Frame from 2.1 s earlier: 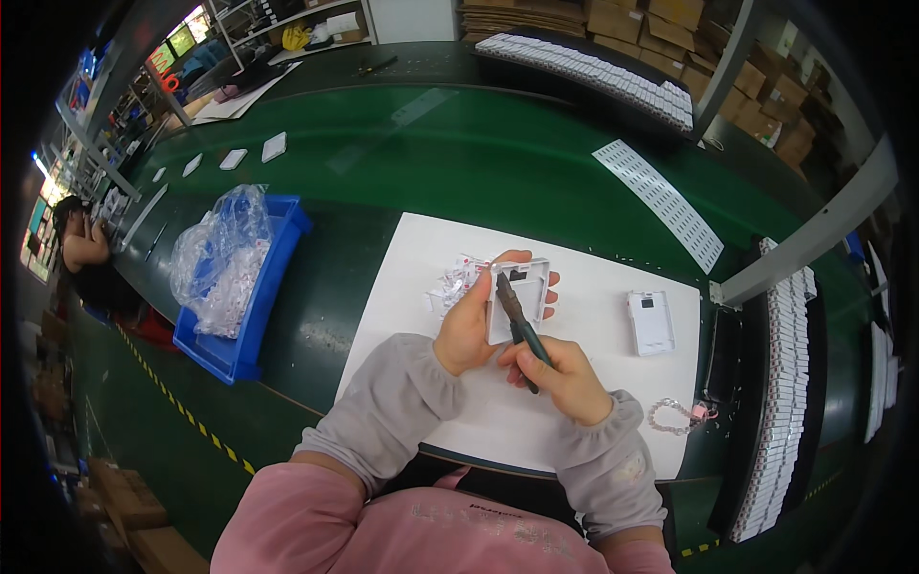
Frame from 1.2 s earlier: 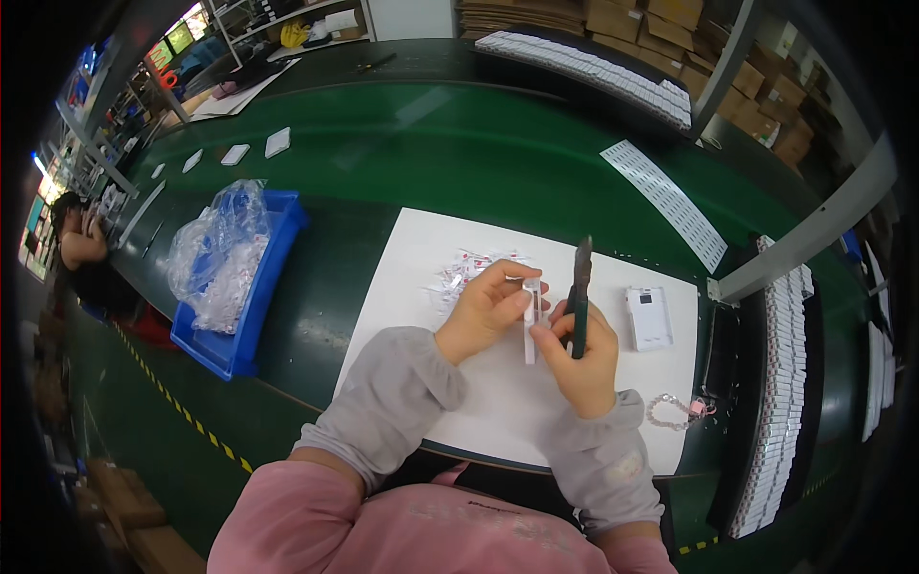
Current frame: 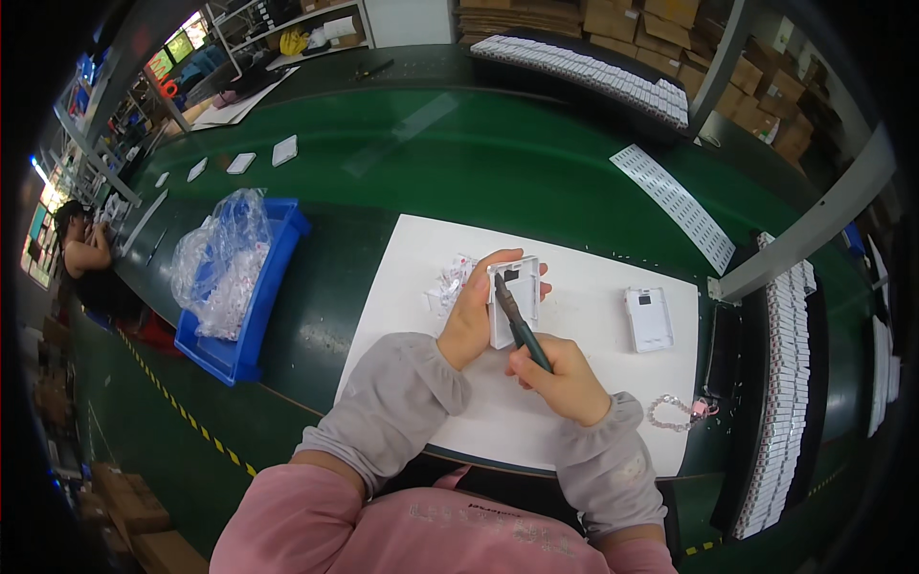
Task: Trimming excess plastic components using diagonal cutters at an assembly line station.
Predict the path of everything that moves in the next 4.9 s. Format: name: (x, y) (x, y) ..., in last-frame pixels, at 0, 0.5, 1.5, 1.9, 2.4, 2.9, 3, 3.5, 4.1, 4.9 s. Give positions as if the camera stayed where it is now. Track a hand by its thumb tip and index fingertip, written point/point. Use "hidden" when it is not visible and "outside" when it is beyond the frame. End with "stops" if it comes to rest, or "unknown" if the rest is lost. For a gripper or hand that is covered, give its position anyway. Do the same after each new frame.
green-handled diagonal cutters: (517, 320) (554, 297) (558, 347) (546, 350) (540, 357) (540, 357) (540, 356) (536, 357) (578, 367) (602, 331)
white plastic casing: (514, 301) (548, 267) (559, 320) (554, 325) (548, 332) (549, 331) (549, 331) (548, 332) (528, 316) (551, 367)
left hand: (481, 267)/(517, 255) (484, 264)/(497, 242) (531, 317)/(550, 306) (505, 308)/(552, 317) (509, 322)/(552, 336) (515, 326)/(550, 330) (516, 326)/(550, 331) (512, 326)/(548, 330) (519, 332)/(529, 293) (515, 348)/(557, 319)
right hand: (514, 358)/(515, 373) (536, 319)/(520, 336) (540, 371)/(524, 373) (539, 380)/(520, 401) (531, 386)/(508, 396) (528, 390)/(513, 396) (527, 391)/(514, 397) (526, 387)/(511, 404) (565, 395)/(554, 404) (567, 376)/(580, 382)

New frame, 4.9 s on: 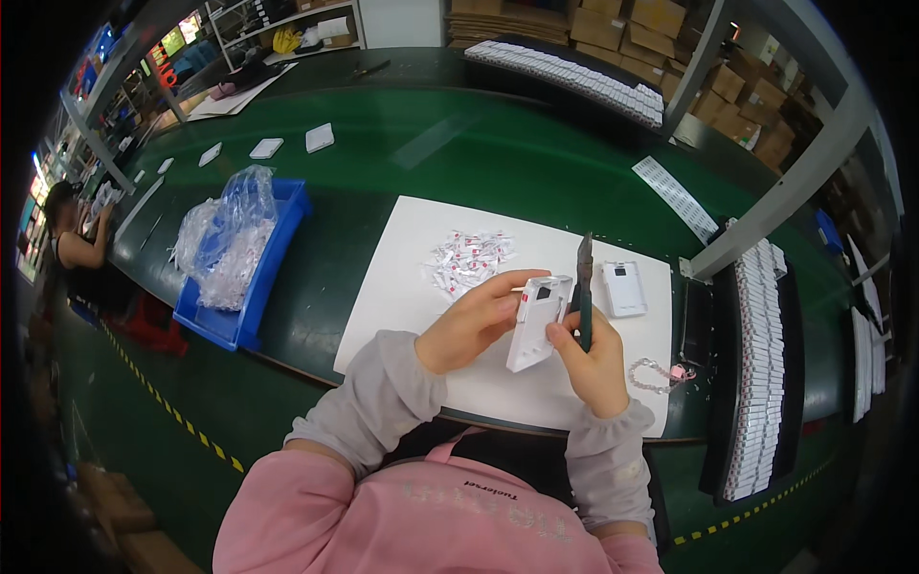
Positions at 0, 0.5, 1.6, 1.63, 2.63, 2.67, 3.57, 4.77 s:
green-handled diagonal cutters: (583, 288) (573, 300) (656, 263) (659, 263) (586, 310) (587, 308) (567, 298) (557, 243)
white plastic casing: (538, 323) (527, 331) (621, 285) (622, 285) (630, 287) stops
white plastic casing: (319, 138) (319, 138) (319, 138) (319, 138) (309, 114) (299, 117) (355, 160) (449, 288)
white plastic casing: (266, 148) (266, 148) (266, 148) (266, 148) (266, 148) (268, 148) (341, 169) (325, 274)
left hand: (508, 293)/(543, 275) (513, 302)/(542, 283) (586, 256)/(589, 262) (581, 255)/(586, 260) (324, 133)/(288, 116) (318, 136)/(281, 122) (369, 183)/(342, 167) (474, 312)/(501, 231)
right hand: (553, 328)/(565, 335) (544, 341)/(557, 348) (648, 281)/(656, 289) (647, 280)/(656, 287) (593, 338)/(571, 357) (593, 337)/(571, 357) (562, 340)/(548, 350) (535, 278)/(530, 285)

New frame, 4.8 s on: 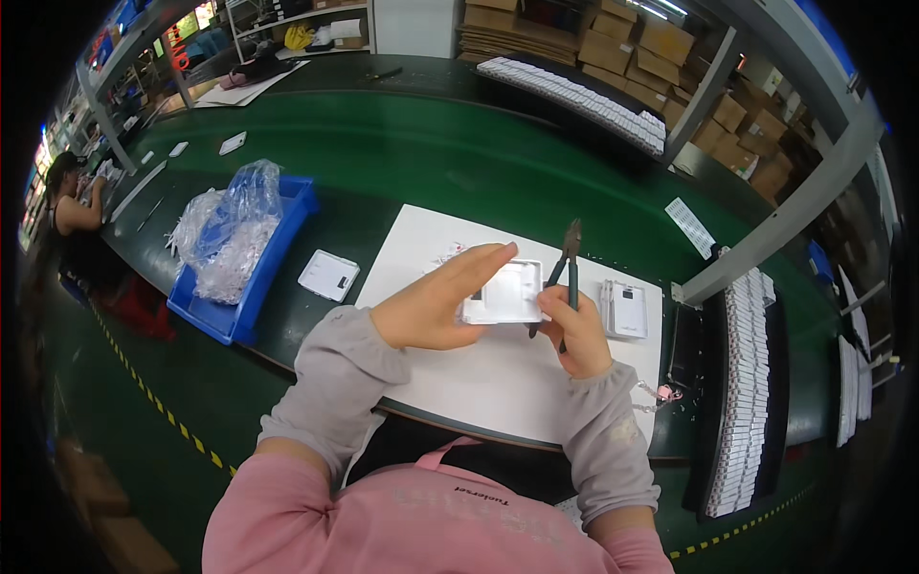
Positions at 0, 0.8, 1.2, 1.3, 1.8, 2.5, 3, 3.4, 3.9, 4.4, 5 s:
green-handled diagonal cutters: (566, 263) (484, 284) (542, 271) (559, 271) (575, 273) (584, 272) (578, 270) (571, 272) (559, 277) (512, 305) (499, 299)
white plastic casing: (503, 293) (427, 215) (517, 268) (524, 276) (538, 286) (531, 283) (532, 274) (533, 275) (534, 272) (515, 269) (505, 270)
small white plastic strip: hidden hidden (523, 290) (527, 287) (539, 289) (543, 300) (542, 297) (542, 296) hidden hidden hidden
left hand: (482, 324)/(516, 247) (400, 209)/(436, 199) (491, 258)/(523, 269) (503, 276)/(527, 271) (524, 315)/(532, 264) (529, 320)/(534, 257) (533, 328)/(539, 264) (535, 318)/(543, 271) (522, 287)/(545, 281) (479, 251)/(516, 252) (477, 247)/(507, 246)
right hand: (543, 295)/(536, 301) (490, 321)/(501, 313) (533, 297)/(540, 292) (536, 295)/(544, 292) (540, 291)/(541, 297) (543, 313)/(546, 309) (543, 305)/(547, 306) (541, 307)/(544, 305) (532, 304)/(537, 308) (514, 332)/(506, 347) (516, 317)/(502, 349)

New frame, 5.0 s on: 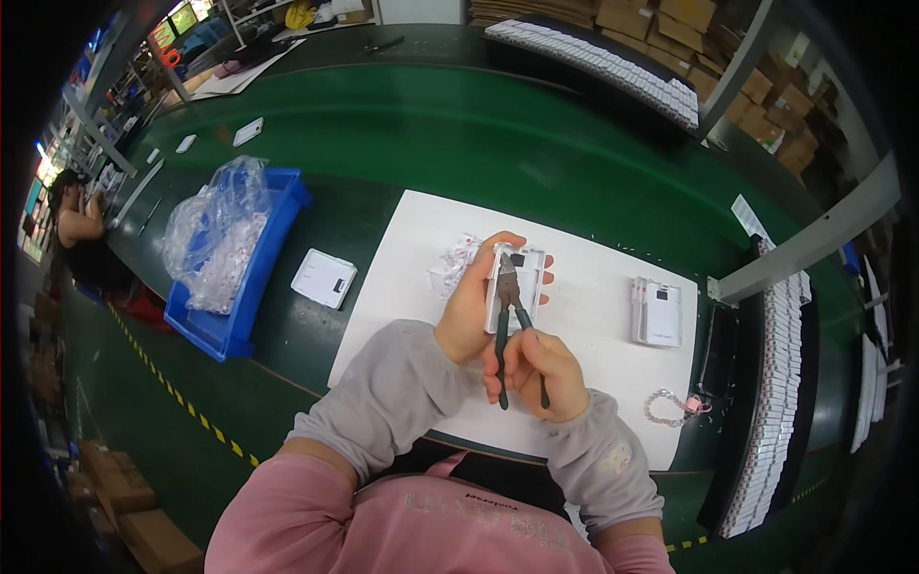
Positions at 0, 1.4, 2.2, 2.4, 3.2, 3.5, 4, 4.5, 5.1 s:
green-handled diagonal cutters: (511, 309) (528, 320) (526, 318) (524, 317) (701, 293) (702, 294) (499, 280) (506, 293) (600, 272)
white plastic casing: (514, 290) (517, 295) (526, 297) (524, 296) (661, 305) (664, 310) stops
left hand: (485, 245)/(521, 241) (489, 254)/(519, 240) (499, 267)/(528, 250) (496, 265)/(522, 247) (508, 280)/(536, 254) (513, 413)/(577, 372) unknown
right hand: (531, 331)/(514, 367) (537, 349)/(522, 369) (530, 352)/(519, 369) (520, 353)/(520, 374) (683, 308)/(689, 318) (687, 312)/(692, 325) (515, 317)/(523, 308) (515, 322)/(522, 313) (565, 292)/(570, 300)

